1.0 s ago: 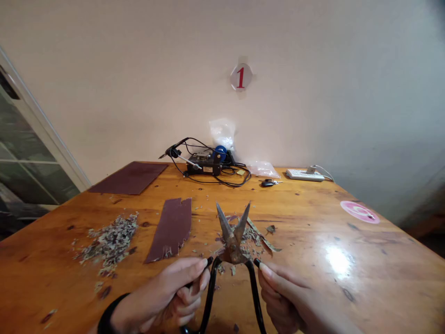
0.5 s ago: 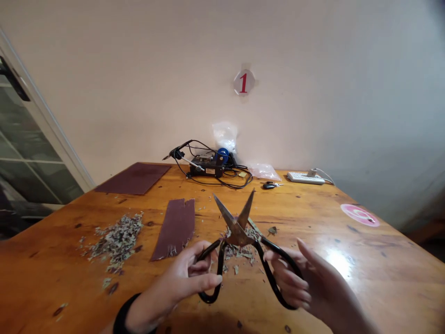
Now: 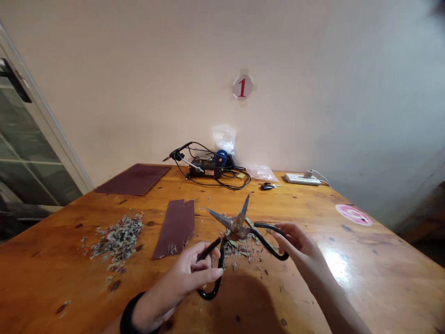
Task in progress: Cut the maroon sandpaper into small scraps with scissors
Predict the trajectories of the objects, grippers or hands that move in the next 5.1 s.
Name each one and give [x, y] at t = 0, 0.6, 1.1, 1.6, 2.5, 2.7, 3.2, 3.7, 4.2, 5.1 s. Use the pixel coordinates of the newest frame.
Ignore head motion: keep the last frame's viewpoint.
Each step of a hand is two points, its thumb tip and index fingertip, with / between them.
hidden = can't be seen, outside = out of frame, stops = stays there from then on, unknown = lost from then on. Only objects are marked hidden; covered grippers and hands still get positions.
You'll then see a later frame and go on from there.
black-handled scissors: [236, 232] [238, 234] [244, 240] [243, 231] [250, 220] [256, 221] [254, 229] [249, 233] [250, 233] [267, 255]
maroon sandpaper piece with ragged edges: [176, 227] [176, 227] [176, 227] [176, 227] [176, 227] [176, 227] [176, 227] [178, 225] [184, 221] [209, 199]
left hand: [224, 267]/[220, 257] [230, 269]/[226, 261] [237, 283]/[236, 270] [239, 273]/[233, 257] [256, 269]/[252, 260] [277, 296]/[266, 251] [175, 218]/[170, 213] [177, 215]/[172, 210] unknown
right hand: [273, 230]/[273, 229] [241, 259]/[248, 233] [237, 265]/[244, 239] [238, 258]/[237, 239] [236, 240]/[238, 227] [247, 228]/[244, 229] [278, 226]/[242, 253] [272, 231]/[240, 258] [279, 231]/[240, 263] [314, 248]/[259, 306]

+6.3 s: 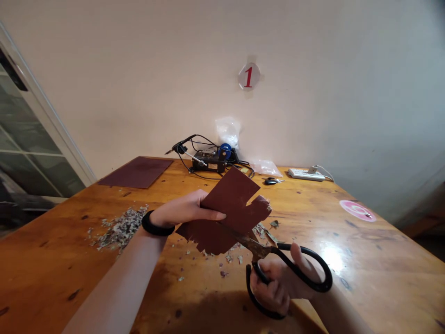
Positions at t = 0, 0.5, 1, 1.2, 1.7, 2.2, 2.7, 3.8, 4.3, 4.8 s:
black-handled scissors: [259, 251] [260, 257] [259, 258] [258, 258] [257, 258] [259, 259] [259, 259] hidden [258, 260] [258, 261]
maroon sandpaper piece with ragged edges: [225, 212] [223, 215] [226, 214] [231, 216] [230, 220] [232, 220] [228, 219] [224, 219] [222, 217] [230, 224]
left hand: [227, 219]/[230, 218] [225, 222]/[216, 231] [224, 225]/[206, 233] [225, 228]/[203, 232] [223, 228]/[206, 235] [224, 229]/[206, 237] [224, 228]/[204, 235] [224, 228]/[199, 235] [225, 229]/[200, 233] [225, 234]/[209, 246]
right hand: [293, 245]/[255, 291] [294, 245]/[261, 300] [290, 245]/[257, 304] [289, 246]/[256, 304] [289, 245]/[255, 301] [291, 246]/[257, 305] [292, 246]/[259, 311] unknown

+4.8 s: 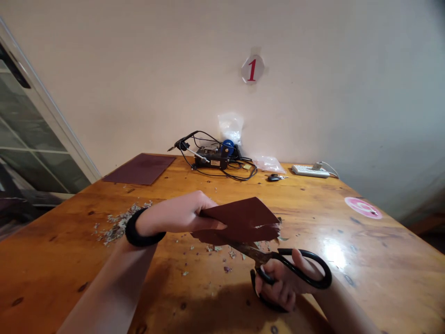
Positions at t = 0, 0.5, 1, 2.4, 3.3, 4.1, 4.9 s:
black-handled scissors: [261, 258] [264, 255] [267, 228] [258, 240] [259, 222] [263, 224] [265, 252]
maroon sandpaper piece with ragged edges: [235, 223] [228, 216] [195, 166] hidden [204, 163] [206, 166] [218, 192]
left hand: [229, 232]/[213, 243] [222, 225]/[205, 235] [200, 166]/[200, 161] unknown
right hand: [296, 249]/[262, 297] [299, 250]/[264, 292] [260, 254]/[260, 223] [254, 249]/[253, 231] [259, 240]/[261, 231] [272, 231]/[256, 245] [302, 236]/[267, 303]

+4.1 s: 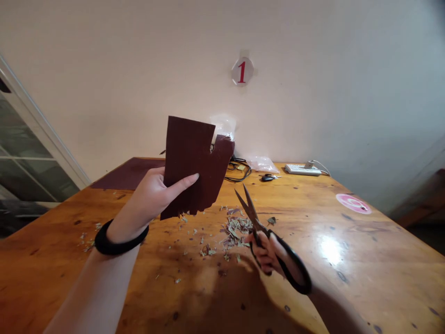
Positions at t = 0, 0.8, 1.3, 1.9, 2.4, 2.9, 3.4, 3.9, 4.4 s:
black-handled scissors: [256, 225] [258, 254] [250, 265] [250, 238] [249, 233] [250, 237] [248, 238] [248, 240] [249, 235]
maroon sandpaper piece with ragged edges: [195, 169] [208, 195] [213, 219] [182, 189] [201, 208] [212, 222] [214, 227] [211, 230] [207, 225]
left hand: [204, 175]/[201, 177] [207, 205]/[196, 214] [212, 225]/[218, 211] [190, 186]/[191, 171] [213, 206]/[214, 203] [222, 220]/[223, 221] [221, 223]/[217, 231] [217, 226]/[214, 232] [218, 222]/[216, 226]
right hand: [264, 233]/[250, 247] [293, 236]/[260, 307] [282, 256]/[253, 316] [246, 265]/[244, 236] [252, 245]/[253, 228] [254, 247]/[254, 231] stops

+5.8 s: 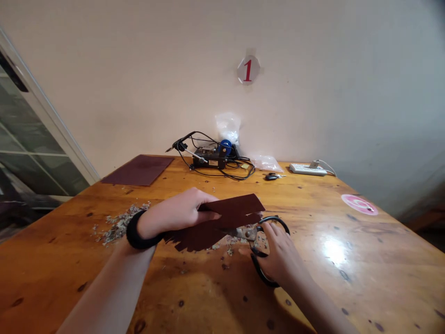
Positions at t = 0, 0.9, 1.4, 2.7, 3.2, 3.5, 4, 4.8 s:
black-handled scissors: [250, 234] [257, 230] hidden [256, 235] [256, 235] [263, 229] [264, 236] [266, 255]
maroon sandpaper piece with ragged edges: [216, 221] [200, 195] [216, 209] [220, 213] [223, 213] [204, 198] [193, 183] [210, 196]
left hand: [223, 219]/[221, 223] [209, 192]/[207, 191] [227, 204]/[226, 202] [232, 211]/[229, 212] [232, 211]/[229, 213] [212, 194]/[212, 193] [202, 182]/[198, 183] [211, 204]/[211, 205]

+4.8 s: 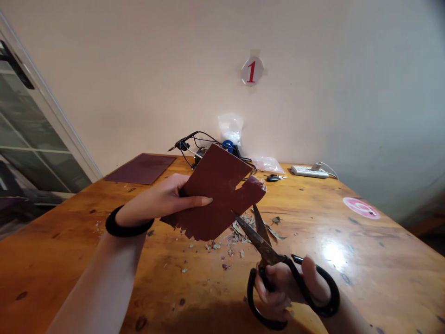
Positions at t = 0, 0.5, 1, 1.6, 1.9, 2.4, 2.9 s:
black-handled scissors: [268, 254] [262, 262] [260, 270] [259, 272] [258, 273] [269, 224] [265, 226]
maroon sandpaper piece with ragged edges: [213, 195] [218, 223] [216, 227] [215, 228] [216, 230] [182, 161] [194, 165]
left hand: [215, 203]/[214, 204] [219, 221]/[212, 233] [214, 221]/[195, 234] [207, 228]/[182, 236] [213, 228]/[188, 240] [184, 160]/[187, 158] [197, 166]/[197, 166]
right hand: [314, 259]/[268, 299] [307, 256]/[252, 296] [299, 255]/[244, 305] [305, 264]/[258, 309] [302, 265]/[256, 301] [279, 220]/[263, 250] [261, 224]/[267, 258]

